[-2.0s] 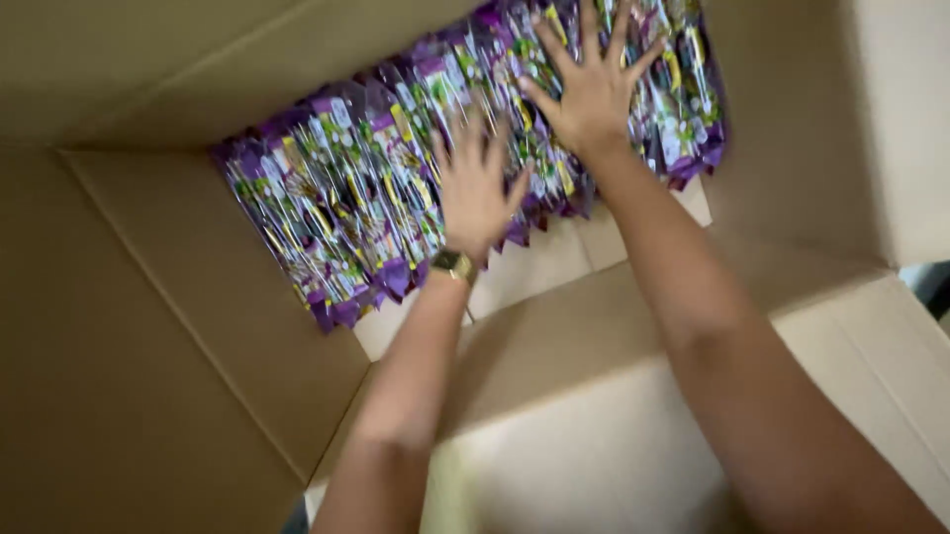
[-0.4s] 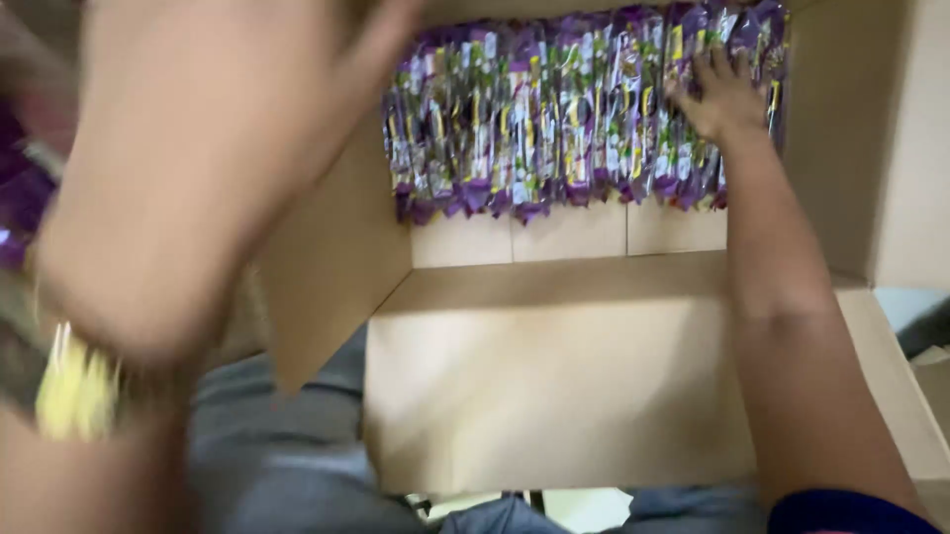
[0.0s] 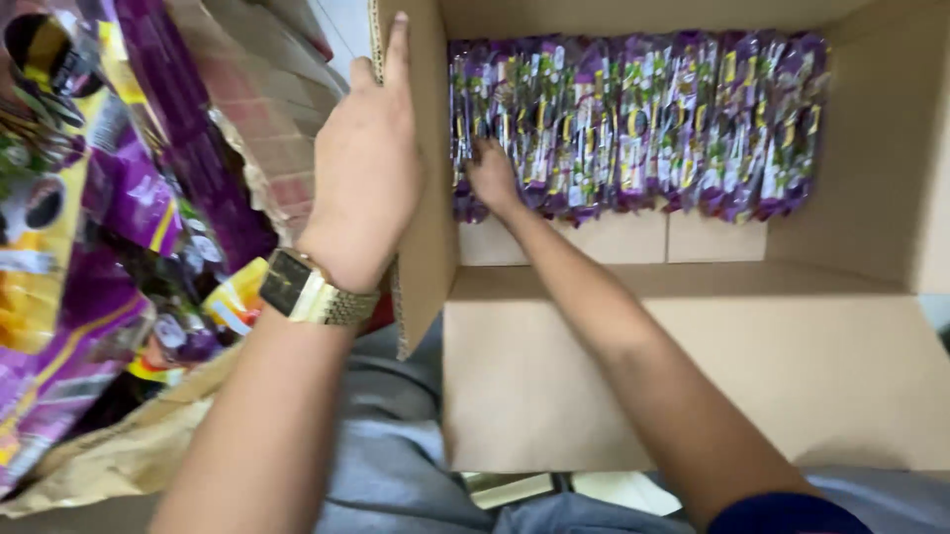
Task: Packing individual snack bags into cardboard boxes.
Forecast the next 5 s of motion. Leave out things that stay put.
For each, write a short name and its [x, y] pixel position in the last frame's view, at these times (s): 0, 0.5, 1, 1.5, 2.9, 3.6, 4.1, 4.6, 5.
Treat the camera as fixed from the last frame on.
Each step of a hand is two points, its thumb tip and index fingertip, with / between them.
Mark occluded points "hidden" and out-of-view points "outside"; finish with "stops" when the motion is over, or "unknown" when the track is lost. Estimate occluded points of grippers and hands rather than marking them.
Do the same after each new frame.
left hand: [394, 130]/[389, 9] [392, 131]/[385, 22] [395, 123]/[403, 29] [409, 124]/[424, 36] [428, 117]/[449, 54] [458, 122]/[470, 64] [447, 124]/[456, 70] [444, 119]/[455, 66] [452, 119]/[462, 66]
right hand: [463, 163]/[467, 138] [443, 147]/[460, 109] [482, 142]/[504, 104] [506, 134]/[536, 100] [598, 145]/[609, 116] [582, 141]/[580, 138] [567, 141]/[588, 118] [547, 136]/[567, 103] [631, 115]/[658, 86]

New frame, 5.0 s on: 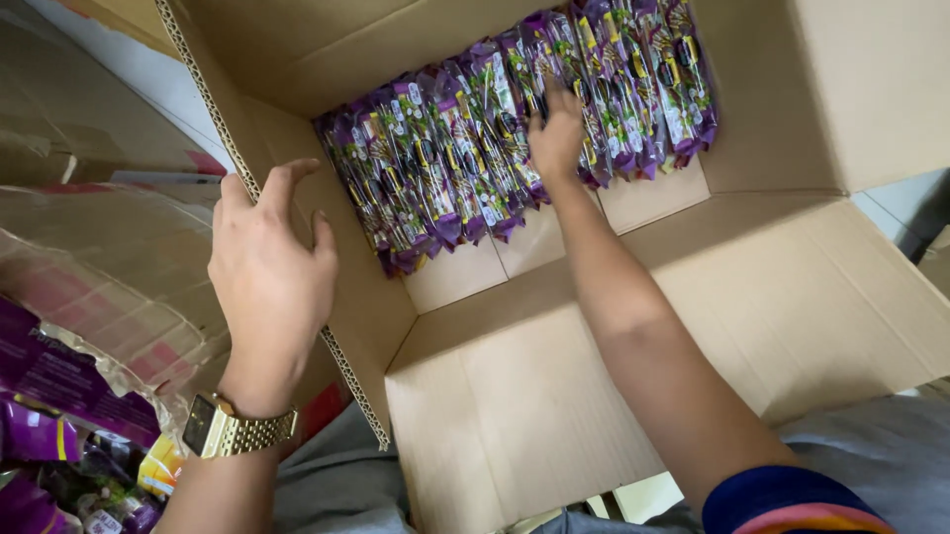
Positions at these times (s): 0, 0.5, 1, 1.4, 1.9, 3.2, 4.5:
left hand: [319, 217]/[306, 165] [318, 216]/[307, 160] [313, 218]/[304, 158] [298, 238]/[287, 176] [304, 232]/[295, 170] [285, 236]/[277, 175] outside
right hand: [537, 112]/[551, 76] [549, 106]/[559, 67] [552, 106]/[576, 60] [600, 80]/[631, 42] [586, 79]/[609, 37] [616, 56]/[644, 7] [554, 265]/[542, 252]

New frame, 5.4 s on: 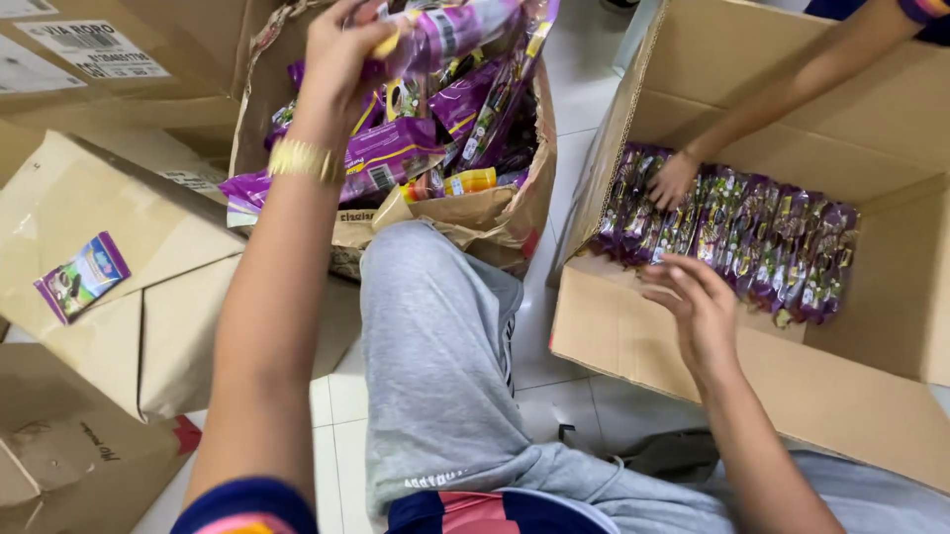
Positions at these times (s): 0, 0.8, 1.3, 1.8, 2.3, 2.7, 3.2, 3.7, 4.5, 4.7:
purple and orange snack pack: [453, 33] [694, 303] [704, 320] [695, 384] [845, 285] [633, 288] [627, 278] [625, 272] hidden hidden
purple and orange snack pack: [349, 166] [392, 126] [547, 248] [674, 393] [817, 277] [629, 292] [621, 282] [620, 277] hidden hidden
left hand: [393, 30]/[387, 0] [384, 141]/[369, 113] [528, 214]/[560, 217] [657, 324]/[705, 334] [756, 278]/[777, 261] [639, 397]/[644, 335] [633, 391]/[646, 327] [624, 354]/[636, 327] [633, 359]/[638, 325] [635, 340]/[632, 327]
right hand: [676, 269]/[660, 256] [704, 257]/[659, 230] [699, 294]/[668, 283] [757, 335]/[767, 314] [816, 296]/[895, 215] [647, 304]/[639, 255] [623, 299]/[619, 247] [626, 274]/[597, 264] [614, 272]/[607, 258] [605, 281]/[593, 266]

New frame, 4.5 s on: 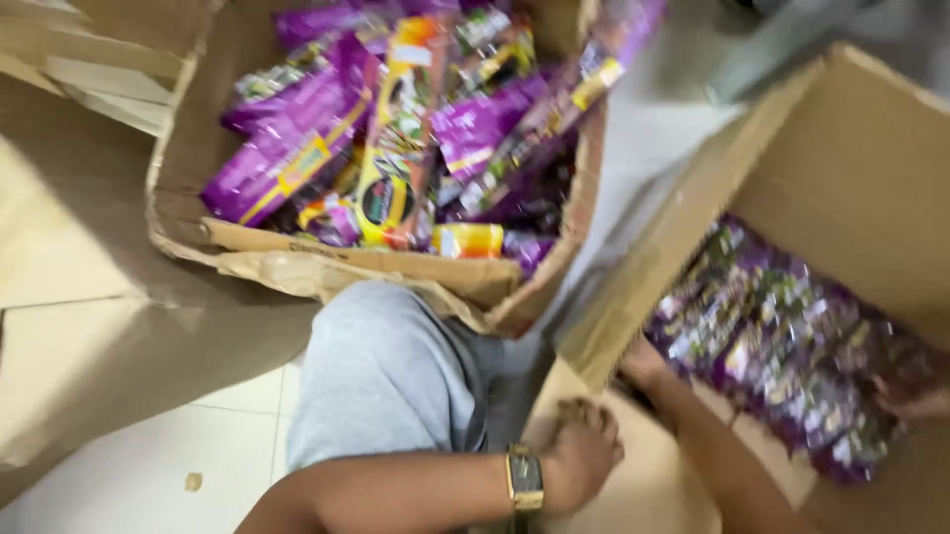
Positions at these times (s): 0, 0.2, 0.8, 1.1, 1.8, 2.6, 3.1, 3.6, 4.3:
purple and orange snack pack: [401, 133] [401, 133] [409, 89] [424, 105] [778, 387] [728, 458] [662, 418] [661, 394] [665, 420]
purple and orange snack pack: [561, 111] [561, 111] [561, 111] [559, 98] outside [797, 451] [753, 427] [748, 407] [744, 421]
left hand: [593, 474]/[608, 432] [596, 477]/[598, 453] [421, 170]/[367, 94] [414, 156]/[406, 103] [801, 327]/[750, 255] [635, 387]/[676, 394] [641, 367]/[676, 396] [645, 372]/[646, 367] [687, 391]/[708, 401]
right hand: [599, 343]/[594, 323] [586, 349]/[576, 327] [659, 222]/[664, 209] [500, 126]/[530, 113] [888, 385]/[871, 340] [753, 487]/[743, 416] [677, 441]/[666, 384] [678, 417]/[675, 369] [729, 477]/[716, 418]

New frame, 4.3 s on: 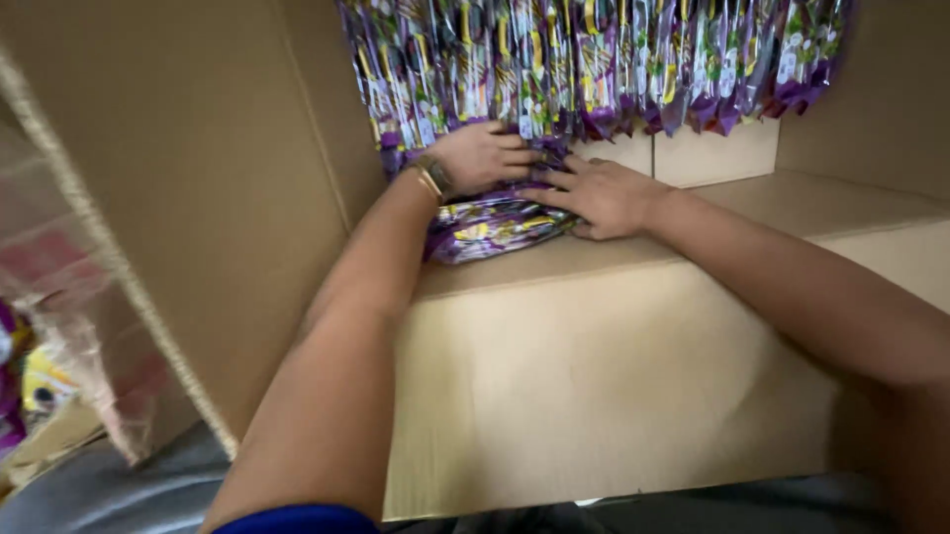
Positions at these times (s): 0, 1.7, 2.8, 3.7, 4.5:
left hand: [502, 180]/[528, 169] [455, 238]/[418, 195] [474, 229]/[418, 188] [494, 198]/[506, 178] [481, 207]/[479, 185]
right hand: [580, 236]/[526, 193] [557, 198]/[550, 176] [543, 169]/[571, 157] [551, 238]/[520, 212] [531, 206]/[519, 202]

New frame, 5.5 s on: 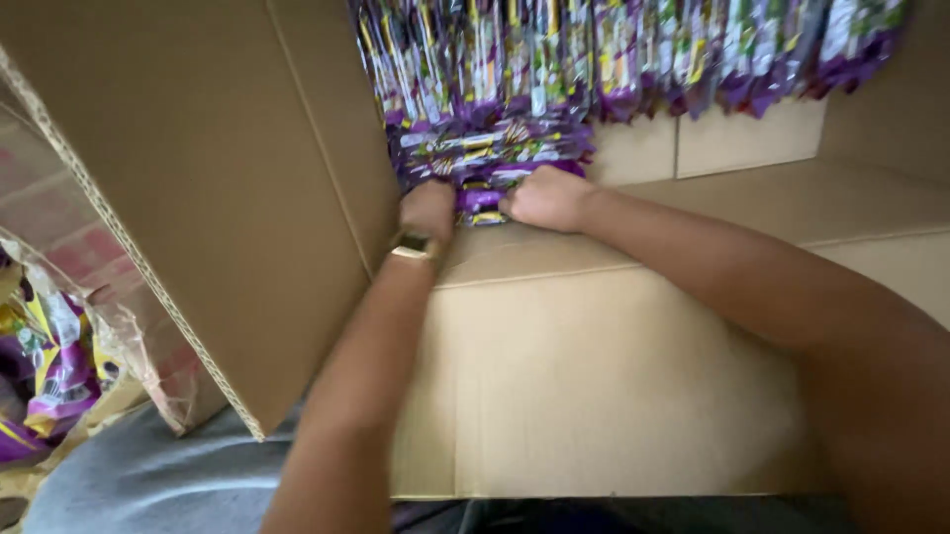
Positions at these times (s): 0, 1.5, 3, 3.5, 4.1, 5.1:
purple and orange snack pack: [484, 209] [464, 201] hidden hidden hidden [462, 206]
purple and orange snack pack: [490, 181] [476, 172] hidden hidden hidden [468, 180]
purple and orange snack pack: hidden hidden outside outside outside [870, 369]
left hand: [440, 197]/[443, 200] [446, 226]/[421, 195] outside outside unknown
right hand: [527, 210]/[520, 207] [480, 216]/[443, 206] outside outside outside [889, 422]/outside

